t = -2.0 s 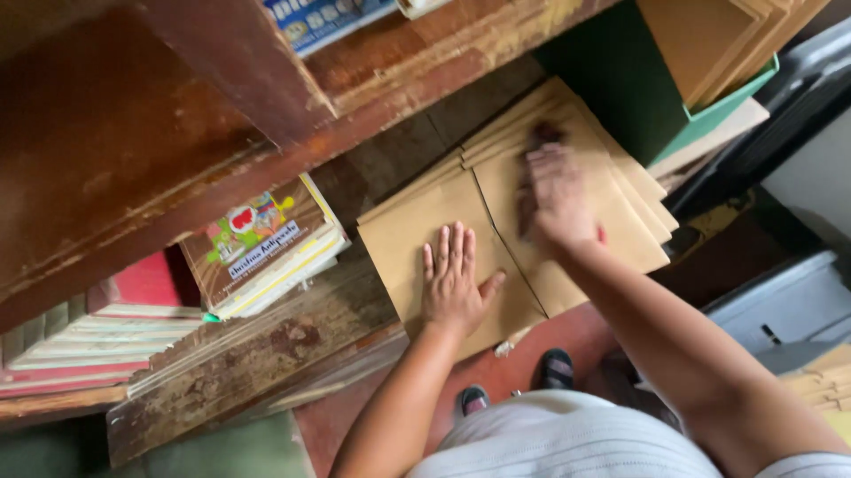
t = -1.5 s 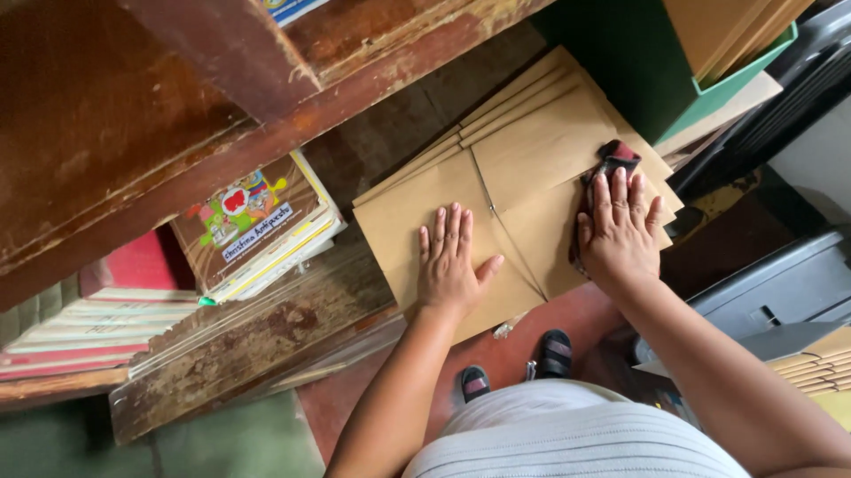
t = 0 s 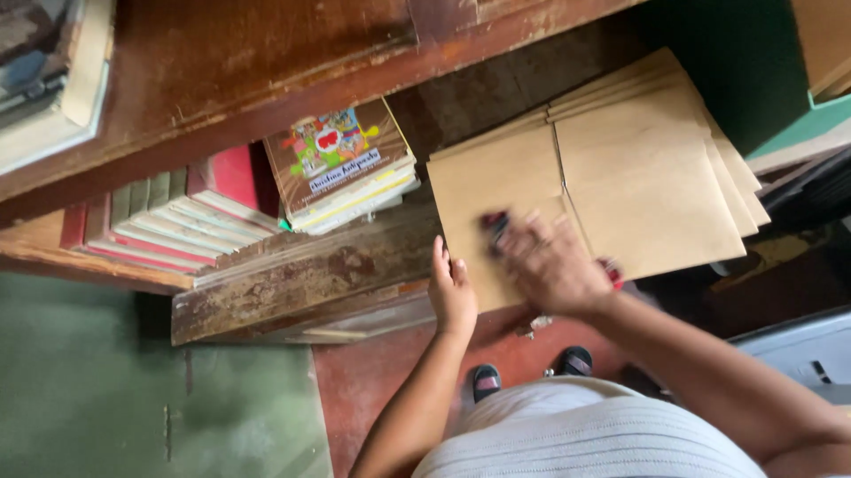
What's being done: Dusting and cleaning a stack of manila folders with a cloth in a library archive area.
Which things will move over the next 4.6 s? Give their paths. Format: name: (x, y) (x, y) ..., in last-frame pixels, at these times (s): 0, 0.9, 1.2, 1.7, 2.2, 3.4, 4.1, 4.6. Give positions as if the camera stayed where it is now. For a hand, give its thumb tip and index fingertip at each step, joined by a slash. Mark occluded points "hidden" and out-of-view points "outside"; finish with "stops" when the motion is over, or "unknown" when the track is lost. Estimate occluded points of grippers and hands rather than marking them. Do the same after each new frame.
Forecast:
red and black plaid cloth: (512, 239) (574, 253) (561, 230) outside hidden (663, 159) (695, 213) (555, 228)
manila folder with elastic cord: (574, 206) (583, 200) (618, 201) (764, 97) (781, 255) (577, 207) stops
left hand: (459, 263)/(437, 237) (459, 240)/(459, 247) (472, 229)/(496, 242) (568, 240)/(588, 233) (581, 194)/(571, 172) (551, 236)/(534, 195) (547, 235)/(532, 194) (529, 237)/(531, 198)
right hand: (510, 262)/(503, 225) (583, 239)/(580, 203) (516, 277)/(540, 205) (816, 213)/(788, 205) outside (632, 160)/(657, 127) (660, 238)/(687, 197) (553, 250)/(550, 213)

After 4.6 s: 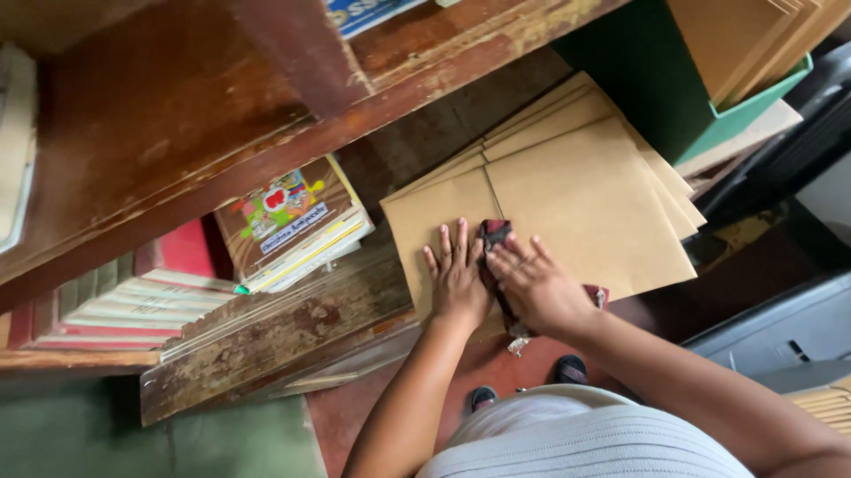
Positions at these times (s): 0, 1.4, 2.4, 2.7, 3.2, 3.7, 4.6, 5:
red and black plaid cloth: (503, 259) (498, 279) (658, 394) (728, 439) outside outside (847, 462) (790, 460)
manila folder with elastic cord: (525, 226) (525, 226) (567, 212) (685, 295) outside outside outside (835, 394)
left hand: (484, 268)/(478, 230) (416, 292)/(402, 276) (462, 300)/(453, 270) (554, 357)/(555, 330) outside outside (804, 456)/(815, 430) (748, 475)/(748, 437)
right hand: (506, 280)/(494, 245) (511, 311)/(489, 286) (670, 352)/(651, 328) (787, 367)/(710, 352) outside outside outside (806, 412)/(821, 399)

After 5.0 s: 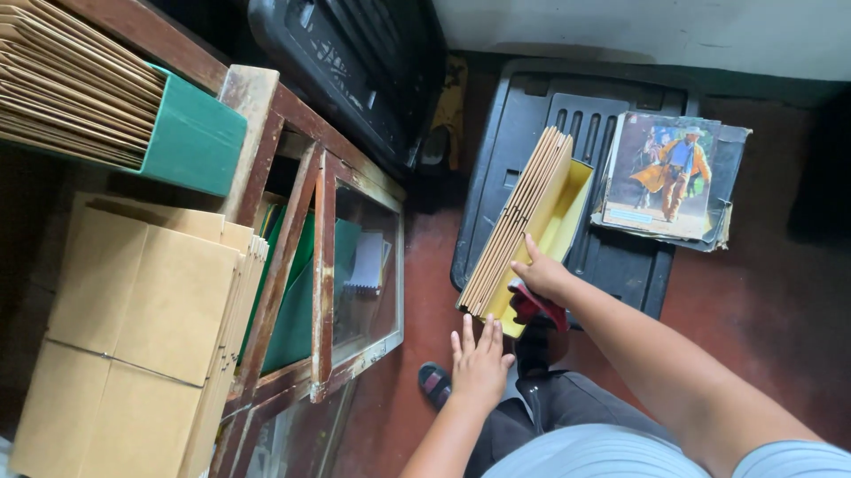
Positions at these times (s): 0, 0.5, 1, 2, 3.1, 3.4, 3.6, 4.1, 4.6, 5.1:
red and black plaid cloth: (536, 308) (528, 310) (530, 333) (147, 446) (165, 252) (107, 370) (125, 396) (116, 379) outside (110, 368)
left hand: (511, 356)/(496, 322) (505, 345)/(485, 306) (356, 368)/(306, 346) (185, 428)/(140, 420) (176, 438)/(133, 424) (169, 445)/(126, 431) (159, 451)/(126, 433) (138, 468)/(94, 461) (149, 471)/(96, 468) (162, 459)/(116, 452)
right hand: (516, 263)/(528, 232) (509, 267)/(527, 243) (494, 309)/(504, 309) (129, 436)/(79, 402) (122, 271)/(125, 229) (102, 387)/(51, 378) (142, 402)/(80, 423) (113, 410)/(79, 390) outside (136, 378)/(82, 365)

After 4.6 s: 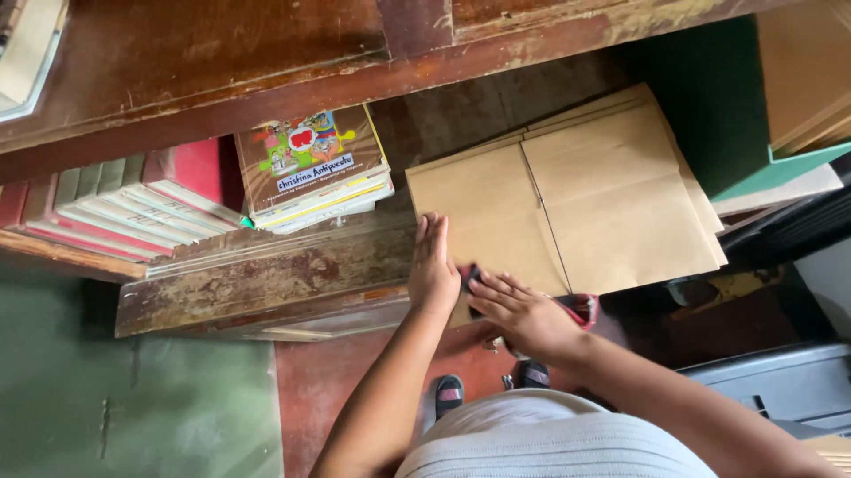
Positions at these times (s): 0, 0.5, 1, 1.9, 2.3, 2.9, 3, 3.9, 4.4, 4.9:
red and black plaid cloth: (532, 308) (557, 196) (574, 194) (510, 182) (473, 267) (578, 249) (575, 247) (605, 241) (642, 273) (683, 308)
manila folder with elastic cord: (552, 215) (552, 215) (552, 215) (552, 215) (552, 215) (546, 216) (552, 216) (559, 211) (641, 248) (518, 220)
left hand: (444, 254)/(445, 218) (450, 256)/(447, 221) (447, 255)/(447, 218) (437, 245)/(412, 221) (430, 243)/(409, 221) (443, 234)/(415, 212) (440, 227)/(417, 206) (429, 186)/(427, 180) (489, 344)/(516, 350) (467, 274)/(477, 249)
right hand: (493, 330)/(471, 292) (550, 216)/(553, 176) (562, 219)/(573, 180) (485, 195)/(490, 164) (471, 287)/(448, 259) (575, 274)/(569, 243) (575, 273)/(568, 243) (606, 259)/(605, 232) (705, 288)/(739, 254) (709, 298)/(750, 279)

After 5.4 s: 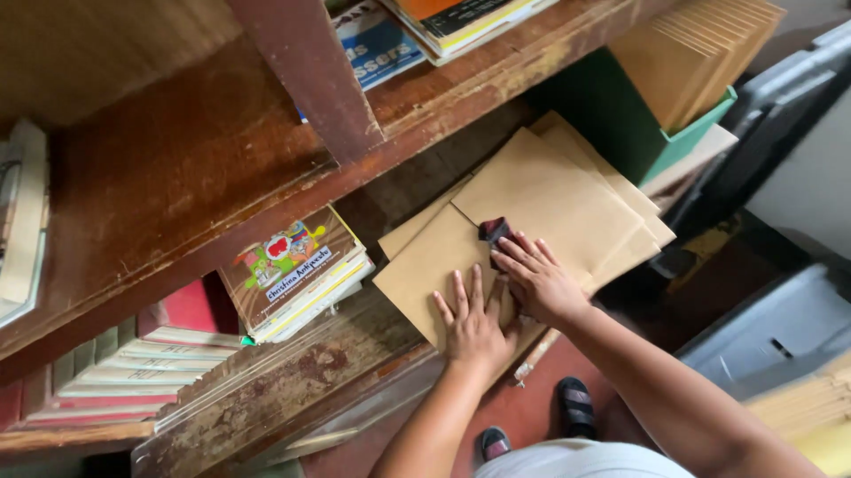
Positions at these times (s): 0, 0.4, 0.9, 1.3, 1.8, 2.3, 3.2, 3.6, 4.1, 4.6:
red and black plaid cloth: (503, 252) (563, 178) (524, 164) (463, 238) (480, 246) (439, 332) (611, 393) (668, 431) outside outside
manila folder with elastic cord: (505, 246) (505, 246) (505, 246) (505, 246) (505, 246) (505, 246) (535, 253) (646, 275) outside outside
left hand: (515, 329)/(500, 283) (527, 318)/(502, 275) (531, 322)/(504, 279) (506, 312)/(497, 292) (419, 305)/(392, 304) (401, 307)/(388, 303) (457, 307)/(452, 307) (530, 327)/(525, 323) (680, 366)/(670, 336) outside/(836, 427)
right hand: (510, 283)/(497, 254) (554, 189)/(556, 153) (513, 179)/(514, 154) (469, 258)/(452, 236) (484, 276)/(465, 245) (438, 348)/(413, 323) (616, 324)/(597, 332) (653, 371)/(645, 372) outside outside

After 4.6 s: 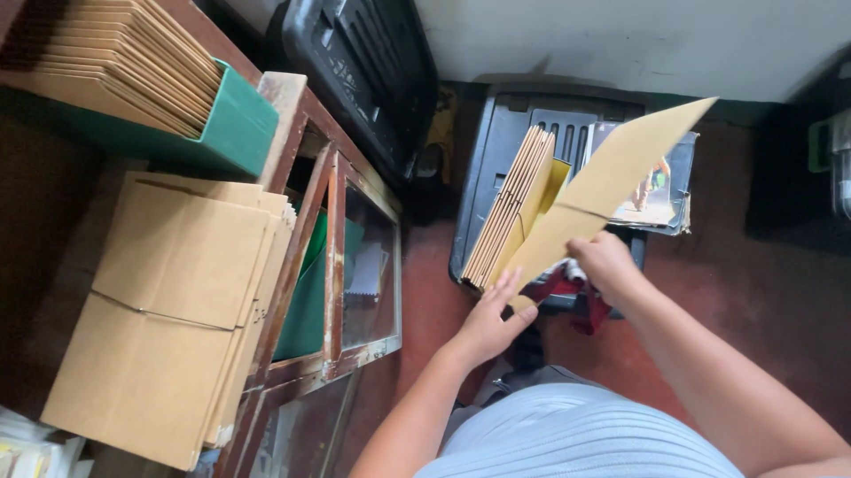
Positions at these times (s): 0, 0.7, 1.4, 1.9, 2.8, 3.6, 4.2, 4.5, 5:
red and black plaid cloth: (574, 292) (532, 297) (548, 294) (426, 318) (167, 329) (167, 286) (220, 315) (205, 271) (169, 304)
manila folder with elastic cord: (592, 206) (532, 211) hidden hidden hidden hidden hidden hidden hidden
left hand: (536, 308)/(519, 267) (507, 311)/(494, 293) (408, 303)/(380, 279) (223, 371)/(176, 362) (233, 389)/(181, 375) (231, 386)/(183, 374) (230, 384)/(184, 371) (227, 385)/(182, 371) (182, 442)/(148, 447)
right hand: (566, 249)/(569, 249) (515, 255)/(524, 238) (535, 262)/(542, 261) (417, 292)/(413, 302) (171, 329)/(133, 309) (162, 310)/(131, 286) (237, 330)/(178, 308) (194, 275)/(168, 252) (139, 326)/(129, 291)

